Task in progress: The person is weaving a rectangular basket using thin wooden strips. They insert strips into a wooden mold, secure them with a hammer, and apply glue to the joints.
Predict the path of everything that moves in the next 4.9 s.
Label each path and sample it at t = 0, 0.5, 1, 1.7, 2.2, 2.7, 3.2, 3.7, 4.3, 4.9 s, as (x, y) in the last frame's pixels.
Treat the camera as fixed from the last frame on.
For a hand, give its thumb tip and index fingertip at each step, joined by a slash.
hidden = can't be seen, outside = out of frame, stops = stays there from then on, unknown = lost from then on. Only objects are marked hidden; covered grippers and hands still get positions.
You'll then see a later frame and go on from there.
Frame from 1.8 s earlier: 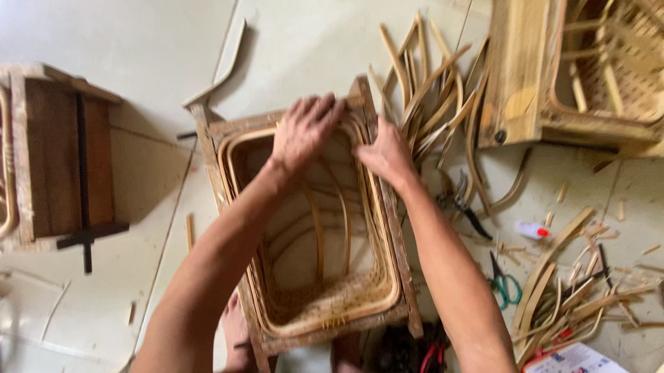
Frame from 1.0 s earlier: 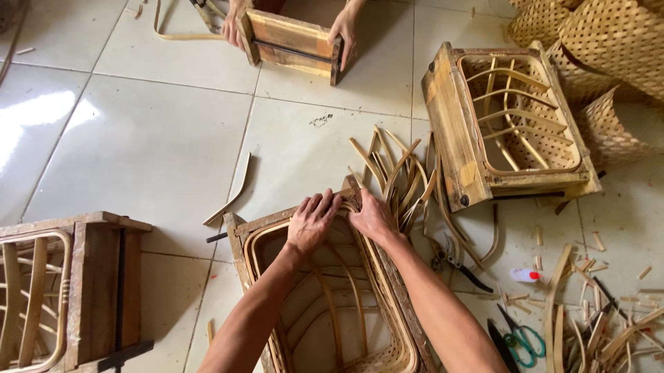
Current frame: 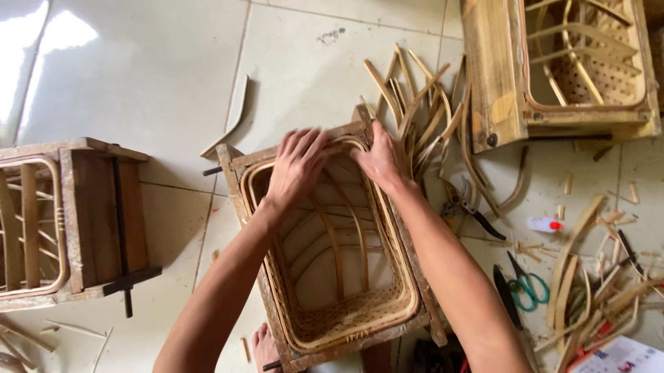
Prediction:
wooden mold with woven basket: (332, 240) (324, 231) (326, 226) (322, 227) (329, 232) (329, 232) (329, 232) (327, 231) (324, 224) (325, 219)
short thin bamboo stick: (216, 256) (216, 256) (216, 256) (216, 256) (241, 239) (274, 218) (302, 192) (331, 155) (331, 147) (327, 144)
left hand: (324, 155)/(322, 130) (299, 160)/(302, 146) (263, 182)/(216, 149) (260, 173)/(210, 155) (231, 247)/(228, 247) (266, 219)/(269, 210) (255, 186)/(258, 172) (306, 161)/(312, 146) (311, 157)/(308, 152) (308, 162)/(310, 155)
right hand: (355, 154)/(373, 127) (309, 144)/(310, 162) (308, 144)/(304, 150) (308, 141)/(304, 153) (306, 208)/(302, 216) (280, 246)/(273, 237) (305, 207)/(292, 199) (330, 163)/(327, 164) (328, 152)/(326, 156) (325, 148)/(327, 152)

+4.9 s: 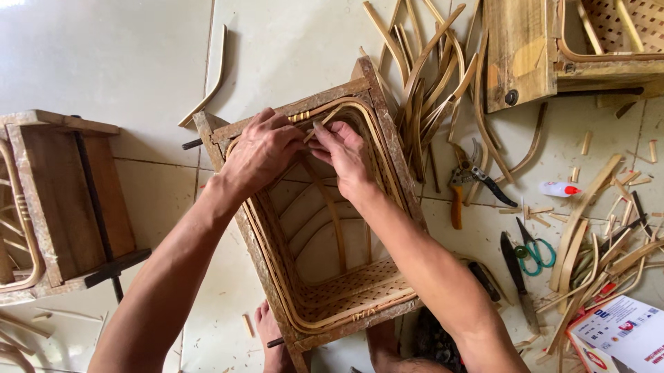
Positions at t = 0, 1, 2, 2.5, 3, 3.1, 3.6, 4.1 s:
short thin bamboo stick: (322, 123) (323, 129) (326, 125) (329, 123) (325, 126) (324, 132) (325, 127) (330, 134)
right hand: (319, 127)/(321, 132) (349, 126)/(344, 137) (364, 101)/(355, 112) (360, 101)/(354, 109) (347, 102)/(348, 111) (349, 104)/(348, 110) (350, 103)/(346, 103) (358, 107)/(354, 102)

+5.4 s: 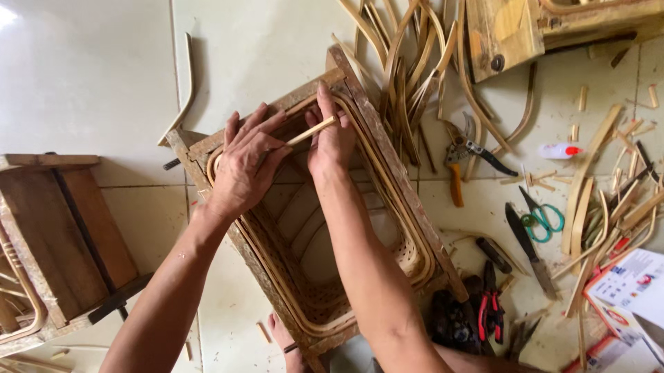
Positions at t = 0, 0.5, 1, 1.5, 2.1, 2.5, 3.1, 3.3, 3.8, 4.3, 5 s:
wooden mold with woven basket: (320, 210) (319, 211) (318, 216) (316, 214) (313, 216) (320, 215) (321, 213) (320, 213) (305, 214) stops
short thin bamboo stick: (311, 132) (311, 131) (307, 132) (308, 127) (294, 128) (297, 129) (295, 128) (295, 127) (293, 126) (295, 119) (294, 116)
right hand: (325, 92)/(326, 99) (323, 96)/(319, 93) (337, 112)/(374, 63) (337, 105)/(360, 58) (307, 112)/(309, 124) (305, 105)/(306, 113) (305, 106)/(304, 116) (309, 101)/(306, 115) (287, 128)/(292, 126) (288, 119)/(295, 121) (284, 119)/(296, 124)

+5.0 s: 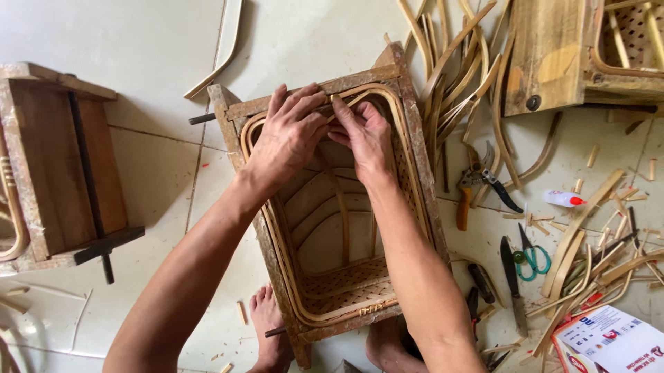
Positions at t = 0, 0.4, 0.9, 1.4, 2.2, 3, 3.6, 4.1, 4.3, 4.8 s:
right hand: (338, 104)/(344, 113) (365, 98)/(354, 109) (385, 86)/(376, 89) (385, 85)/(378, 93) (375, 128)/(365, 132) (398, 105)/(409, 92) (421, 244)/(413, 244) (424, 298)/(429, 287) (429, 300)/(438, 289) (424, 301)/(437, 289)

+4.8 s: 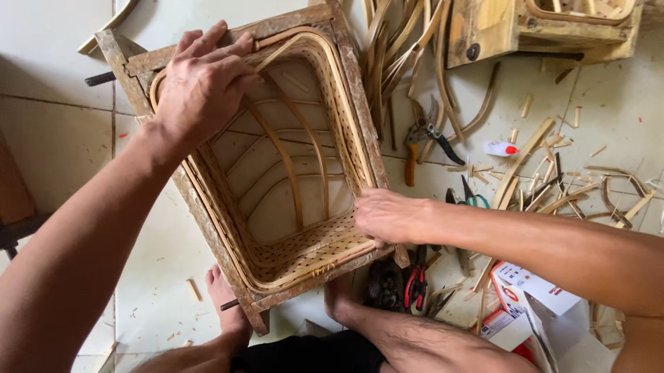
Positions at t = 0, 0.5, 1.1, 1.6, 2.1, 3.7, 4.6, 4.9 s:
wooden mold with woven basket: (268, 161) (270, 154) (285, 152) (280, 138) (277, 153) (271, 164) (286, 150) (275, 157)
short thin bamboo stick: (276, 53) (282, 47) (276, 45) (273, 45) (271, 44) (278, 52) (283, 41) (273, 44)
left hand: (256, 80)/(248, 81) (255, 69)/(250, 70) (253, 66)/(248, 70) (257, 70)/(245, 69) (255, 65)/(247, 68) (251, 72)/(258, 58) (266, 78)/(261, 80) (247, 64)/(244, 60)
right hand: (379, 251)/(390, 237) (385, 231)/(374, 213) (294, 284)/(290, 271) (269, 279)/(280, 271) (218, 225)/(247, 229) (325, 164)/(321, 155) (389, 288)/(406, 275) (395, 291)/(401, 291)

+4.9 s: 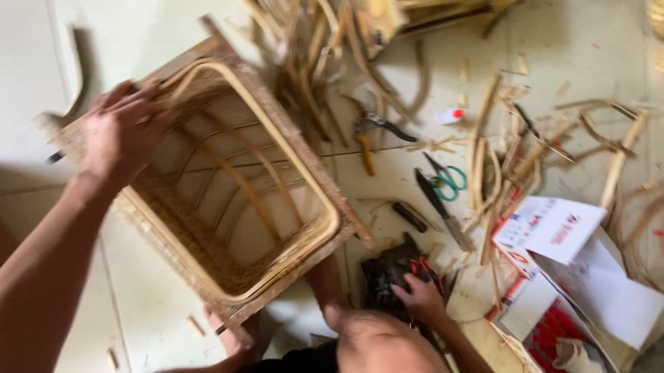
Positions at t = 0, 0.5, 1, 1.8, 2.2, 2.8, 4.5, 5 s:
wooden mold with woven basket: (220, 181) (201, 182) (204, 172) (210, 172) (211, 172) (202, 174) (239, 180) (222, 185)
short thin bamboo stick: (183, 85) (169, 85) (175, 85) (164, 86) (168, 82) (161, 86) (188, 82) (171, 90)
hammer with dark handle: hidden (413, 238) (380, 209) (288, 267) (312, 263) (332, 285) hidden hidden
left hand: (163, 109)/(162, 106) (156, 108)/(157, 101) (154, 101)/(157, 106) (159, 114)/(156, 109) (155, 108)/(150, 105) (144, 109)/(144, 112) (180, 111)/(173, 111) (162, 117)/(157, 112)
right hand: (397, 284)/(406, 283) (373, 242)/(382, 224) (326, 213)/(343, 206) (257, 278)/(261, 267) (299, 270)/(289, 244) (322, 289)/(314, 258) (423, 271)/(426, 262) (239, 220)/(244, 213)

